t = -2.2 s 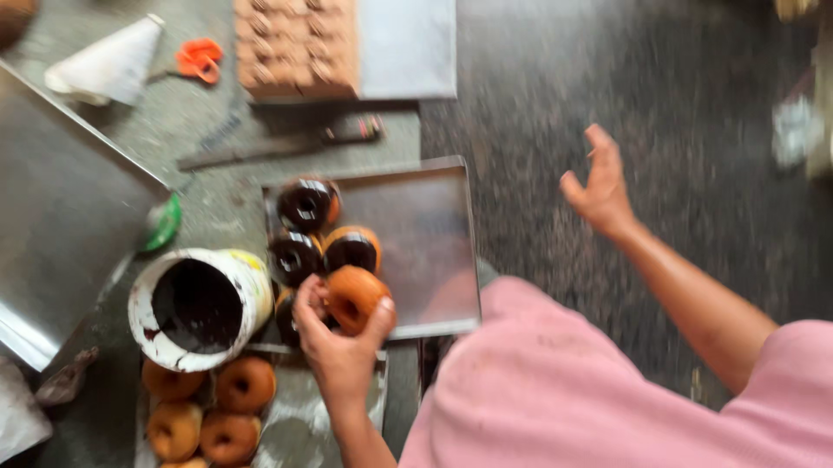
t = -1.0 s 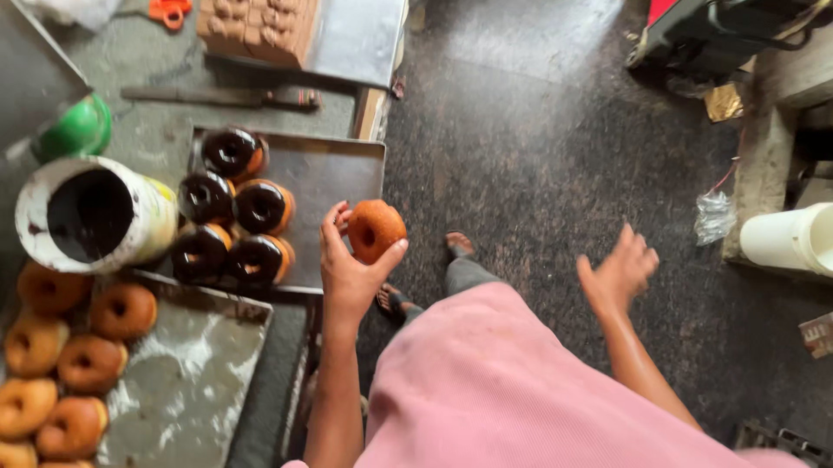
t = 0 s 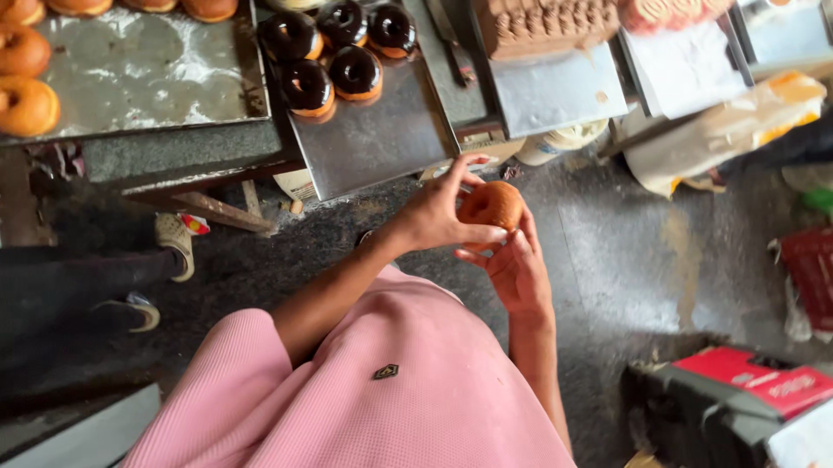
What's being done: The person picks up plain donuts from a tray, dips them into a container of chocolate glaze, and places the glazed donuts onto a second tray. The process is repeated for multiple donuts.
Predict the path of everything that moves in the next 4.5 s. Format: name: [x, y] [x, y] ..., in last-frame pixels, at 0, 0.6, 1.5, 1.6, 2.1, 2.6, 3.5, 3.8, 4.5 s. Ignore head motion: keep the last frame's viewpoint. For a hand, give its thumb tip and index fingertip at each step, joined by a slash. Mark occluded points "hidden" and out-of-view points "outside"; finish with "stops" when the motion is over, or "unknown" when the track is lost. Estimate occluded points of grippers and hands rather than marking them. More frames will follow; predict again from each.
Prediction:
plain donut: [491, 212] [449, 116] [515, 26] [515, 33] [525, 61] [535, 46] [548, 52] [554, 72] [519, 220]
left hand: [497, 238]/[483, 154] [457, 139]/[436, 57] [392, 128]/[337, 106] [399, 135]/[344, 115] [419, 139]/[362, 130] [430, 136]/[374, 127] [438, 158]/[380, 145] [432, 175]/[375, 159] [415, 289]/[367, 275]
right hand: [521, 231]/[509, 191] [478, 125]/[466, 99] [556, 12]/[512, 1] [556, 18]/[511, 5] [558, 46]/[524, 47] [571, 27]/[527, 30] [587, 39]/[540, 43] [595, 64]/[542, 58] [560, 212]/[512, 191]

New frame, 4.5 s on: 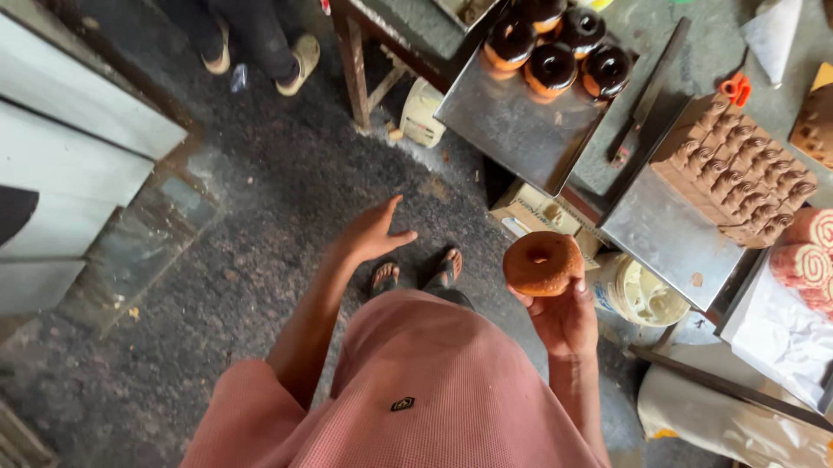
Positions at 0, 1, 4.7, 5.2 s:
plain donut: [541, 263] [635, 209] hidden hidden
left hand: [415, 238]/[396, 197] [483, 163]/[468, 123] outside unknown
right hand: [579, 284]/[559, 243] [672, 218]/[648, 195] unknown

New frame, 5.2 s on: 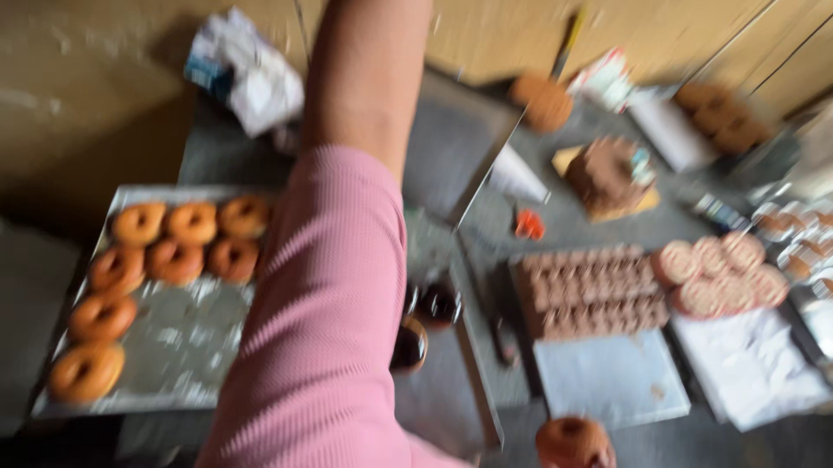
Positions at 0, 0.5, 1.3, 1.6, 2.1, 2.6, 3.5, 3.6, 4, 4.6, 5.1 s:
plain donut: hidden [560, 438] [571, 436] outside outside outside outside outside outside outside outside

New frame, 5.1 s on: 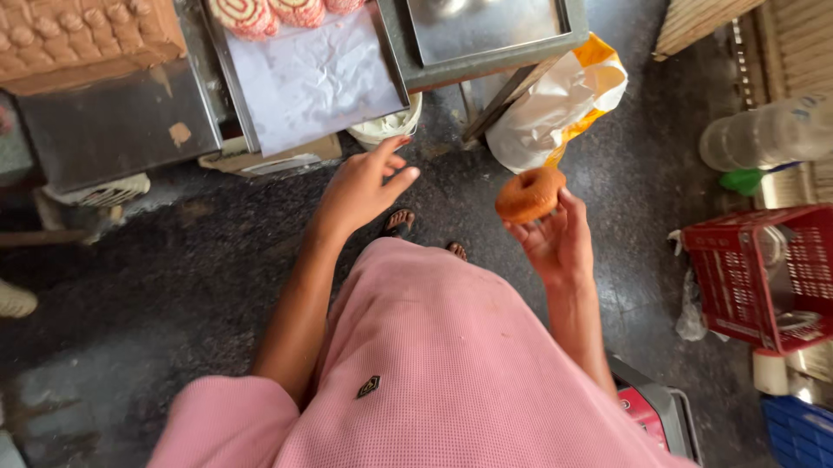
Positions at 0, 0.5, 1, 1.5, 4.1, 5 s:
plain donut: [530, 194] [540, 204] [493, 199] [269, 185] outside outside
left hand: [416, 174]/[406, 138] [433, 223]/[412, 189] [368, 210]/[346, 178] [201, 223]/[183, 188] outside outside
right hand: [564, 192]/[535, 178] [576, 199]/[544, 185] [526, 190]/[497, 183] [270, 172]/[271, 153] [312, 322]/[309, 283] outside

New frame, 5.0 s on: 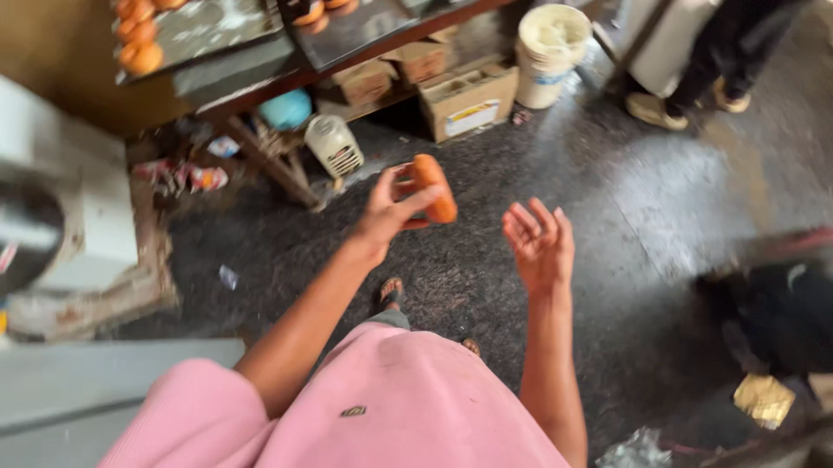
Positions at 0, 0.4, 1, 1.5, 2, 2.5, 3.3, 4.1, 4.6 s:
plain donut: [433, 189] [319, 196] [189, 149] [181, 4] outside outside outside outside [222, 2]
chocolate-glazed donut: [306, 10] [306, 10] [306, 10] [306, 10] [306, 10] outside [325, 19] outside outside
left hand: [431, 194]/[417, 173] [334, 200]/[324, 186] [215, 159]/[211, 164] [209, 29]/[181, 33] [227, 18]/[192, 8] [224, 18]/[190, 1] [241, 25]/outside [244, 29]/[218, 2] [247, 37]/[218, 10]
right hand: [558, 214]/[529, 205] [437, 215]/[421, 217] [413, 102]/[408, 108] outside [314, 25]/outside [307, 13]/outside [320, 39]/outside [326, 48]/[357, 25] outside

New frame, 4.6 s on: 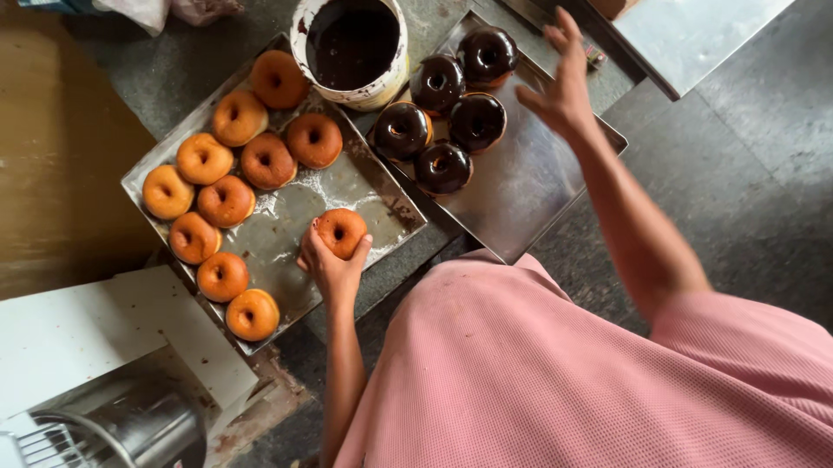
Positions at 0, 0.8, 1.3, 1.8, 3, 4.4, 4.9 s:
chocolate-glazed donut: [487, 57] [520, 19] [490, 103] [465, 150] [415, 120] [298, 190] [329, 180]
left hand: [370, 240]/[315, 220] [371, 224]/[333, 210] [430, 152]/[451, 140] [409, 171]/[438, 156] [381, 168]/[403, 153] [293, 239]/[307, 230] [312, 221]/[325, 207]
right hand: [522, 95]/[559, 23] [520, 63]/outside [512, 156]/[532, 7] [492, 208]/[506, 47] [437, 161]/[525, 68] [469, 63]/[483, 1] [485, 71]/[492, 22]

